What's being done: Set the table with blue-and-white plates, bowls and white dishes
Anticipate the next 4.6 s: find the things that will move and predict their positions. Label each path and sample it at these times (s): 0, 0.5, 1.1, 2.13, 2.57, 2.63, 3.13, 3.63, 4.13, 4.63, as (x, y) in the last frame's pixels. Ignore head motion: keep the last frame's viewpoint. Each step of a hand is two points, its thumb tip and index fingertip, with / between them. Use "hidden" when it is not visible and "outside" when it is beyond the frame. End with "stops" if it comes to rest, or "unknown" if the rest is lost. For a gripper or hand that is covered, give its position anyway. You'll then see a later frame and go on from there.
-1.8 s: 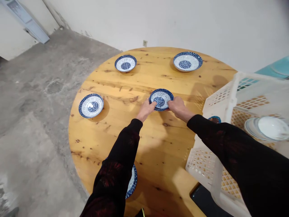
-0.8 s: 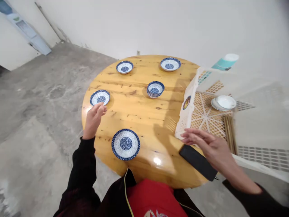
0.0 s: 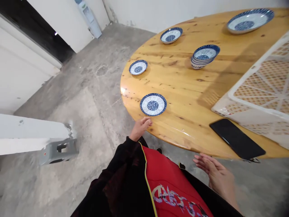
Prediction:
blue-and-white bowl: (205, 54) (205, 54) (205, 54) (205, 54) (210, 51) (210, 50) (203, 55) (155, 103) (156, 103) (152, 99)
left hand: (150, 121)/(152, 121) (115, 116)/(117, 116) (110, 91)/(113, 91) (188, 44)/(188, 48) (202, 47)/(203, 48) (201, 47)/(203, 47) (194, 51)/(194, 50) (155, 96)/(157, 100) (154, 97)/(158, 101) (163, 76)/(166, 80)
right hand: (200, 155)/(200, 155) (151, 125)/(154, 127) (124, 107)/(129, 111) (202, 62)/(200, 62) (211, 60)/(208, 61) (210, 59)/(208, 59) (207, 67)/(203, 72) (153, 110)/(153, 109) stops

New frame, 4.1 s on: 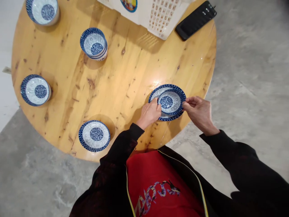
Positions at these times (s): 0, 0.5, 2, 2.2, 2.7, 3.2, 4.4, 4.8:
blue-and-white bowl: (171, 101) (167, 107) stops
blue-and-white bowl: (93, 42) (93, 42) (93, 42) (93, 42) (95, 49) (87, 86) (96, 138) (96, 139)
left hand: (160, 105)/(161, 101) (132, 96)/(133, 92) (92, 75)/(95, 75) (85, 60)/(87, 62) (86, 55)/(88, 52) (78, 96)/(80, 92) (85, 145)/(86, 139) (74, 159)/(75, 154)
right hand: (182, 104)/(184, 103) (186, 104)/(186, 105) (150, 66)/(149, 67) (121, 53)/(120, 56) unknown

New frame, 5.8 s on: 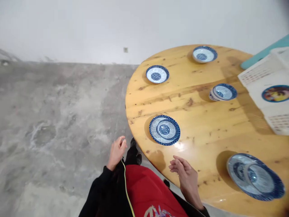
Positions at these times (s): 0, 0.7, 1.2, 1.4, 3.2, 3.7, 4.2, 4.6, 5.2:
blue-and-white bowl: (224, 92) (224, 92) (224, 92) (224, 92) hidden (225, 99) (192, 80) (157, 76) (158, 74)
left hand: (125, 140)/(126, 138) (121, 142)/(122, 139) (94, 106)/(98, 107) (105, 97)/(109, 97) (198, 64)/(196, 69) (221, 81)/(220, 86) (178, 67)/(179, 70) (154, 69)/(157, 72) (156, 67)/(159, 71)
right hand: (174, 158)/(173, 159) (163, 158)/(162, 156) (116, 118)/(118, 122) (120, 112)/(123, 116) unknown

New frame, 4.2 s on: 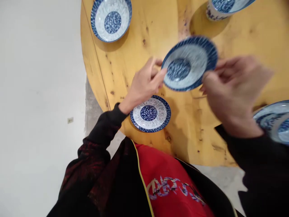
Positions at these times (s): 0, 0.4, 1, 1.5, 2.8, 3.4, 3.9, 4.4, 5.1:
blue-and-white bowl: (190, 63) (154, 116) (152, 115) (149, 113) stops
blue-and-white bowl: (228, 6) (228, 6) (228, 6) (228, 6) (228, 6) (228, 6) outside (184, 35) (110, 13)
left hand: (156, 88)/(156, 83) (143, 121)/(144, 113) (140, 117)/(141, 110) (110, 111)/(111, 107) (106, 99)/(112, 94) (124, 40)/(130, 42) (163, 24)/(165, 28) (174, 19)/(168, 29) outside/(95, 6)

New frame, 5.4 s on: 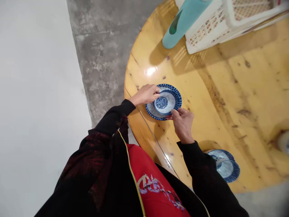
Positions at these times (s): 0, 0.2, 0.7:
left hand: (158, 95)/(154, 99) (159, 95)/(155, 98) (157, 87)/(156, 86)
right hand: (171, 110)/(175, 115) (171, 110)/(175, 115) (181, 120)/(176, 122)

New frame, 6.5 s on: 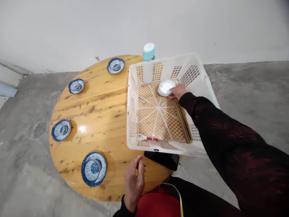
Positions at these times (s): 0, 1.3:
left hand: (141, 161)/(144, 157) (125, 123)/(122, 113)

